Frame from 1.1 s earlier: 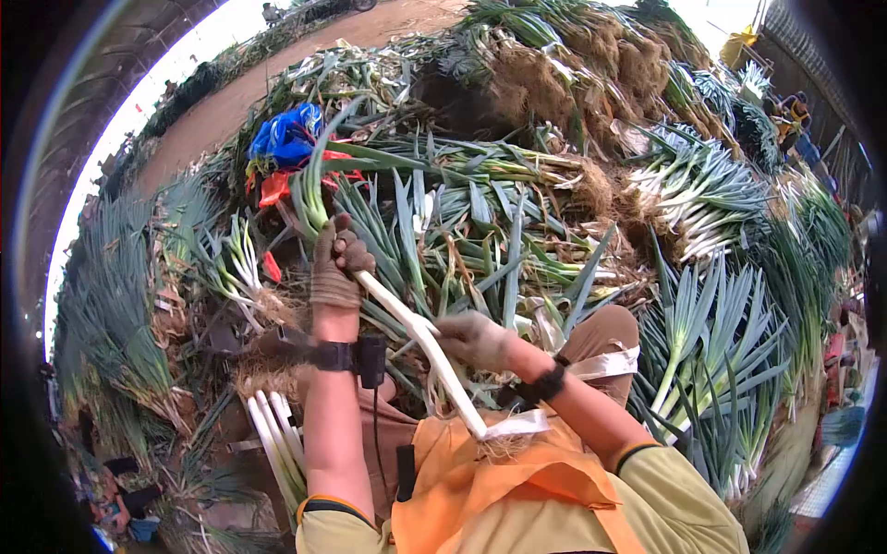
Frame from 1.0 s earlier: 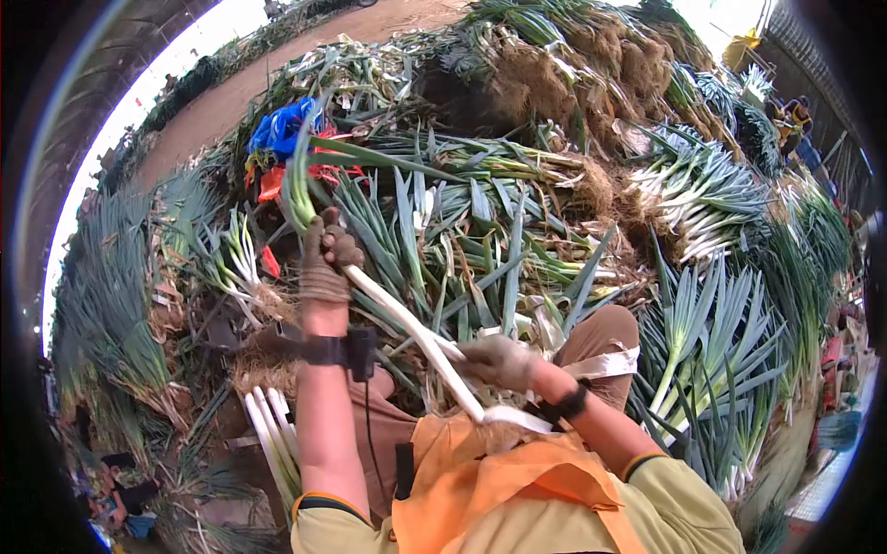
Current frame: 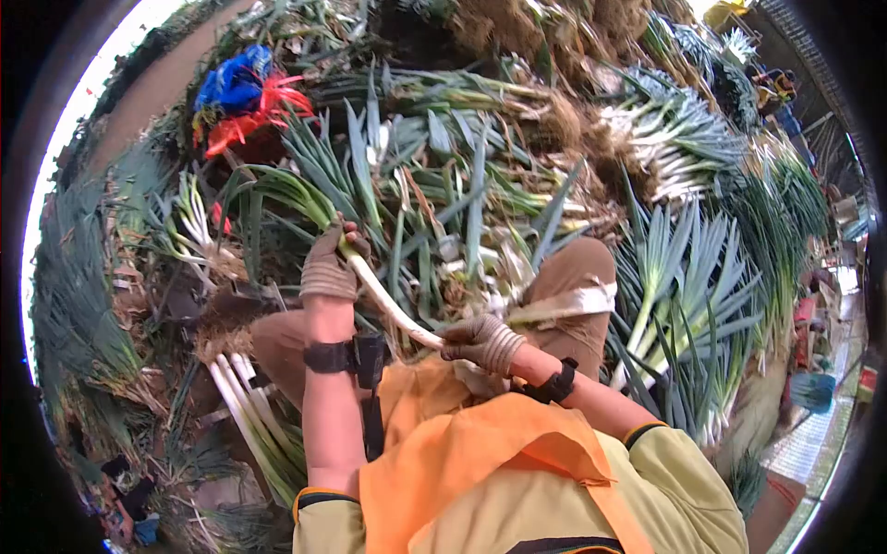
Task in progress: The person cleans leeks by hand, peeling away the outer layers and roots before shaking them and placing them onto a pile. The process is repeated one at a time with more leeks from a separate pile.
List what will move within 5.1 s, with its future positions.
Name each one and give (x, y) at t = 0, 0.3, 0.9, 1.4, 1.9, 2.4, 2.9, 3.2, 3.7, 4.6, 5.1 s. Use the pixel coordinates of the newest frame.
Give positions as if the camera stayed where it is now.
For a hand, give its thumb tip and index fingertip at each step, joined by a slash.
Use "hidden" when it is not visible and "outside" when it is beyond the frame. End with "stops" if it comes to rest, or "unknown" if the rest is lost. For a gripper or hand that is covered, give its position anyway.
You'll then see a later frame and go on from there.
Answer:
leek with long white stalk: (367, 277) (387, 284) (386, 278) (306, 255) (375, 253) (394, 253) (401, 274) (335, 262) (327, 266) (129, 211) (196, 228)
strip of pale leek skin: (471, 371) (485, 383) (495, 372) (503, 363) hidden hidden hidden hidden hidden hidden hidden
left hand: (335, 226)/(343, 219) (363, 236)/(362, 239) (366, 229)/(363, 234) (259, 204)/(267, 206) (331, 190)/(348, 182) (375, 208)/(376, 206) (372, 214)/(383, 211) (279, 188)/(297, 185) (275, 225)/(284, 226) (182, 234)/(182, 227) (205, 259)/(209, 262)
right hand: (443, 353)/(436, 340) (457, 359)/(455, 350) (439, 359)/(446, 352) (510, 378)/(510, 368) (435, 330)/(419, 330) (433, 307)/(443, 311) (558, 217)/(547, 184) (480, 362)/(467, 352) (686, 376)/(664, 379) (198, 261)/(195, 251) (408, 230)/(408, 232)

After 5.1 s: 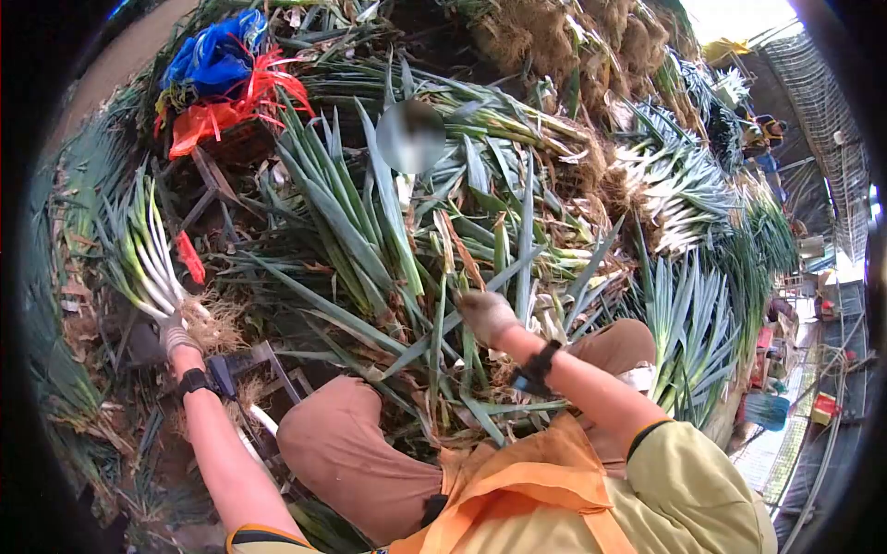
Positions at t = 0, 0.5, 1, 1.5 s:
unpeeled leek with blue-green leaves: (401, 247) (429, 247) (535, 263) (538, 258)
left hand: (172, 307)/(176, 308) (250, 311)/(253, 299) (479, 364)/(473, 357) (394, 355)/(393, 357)
right hand: (455, 301)/(452, 300) (433, 297)/(438, 291) (513, 310)/(509, 285) (530, 339)/(529, 337)

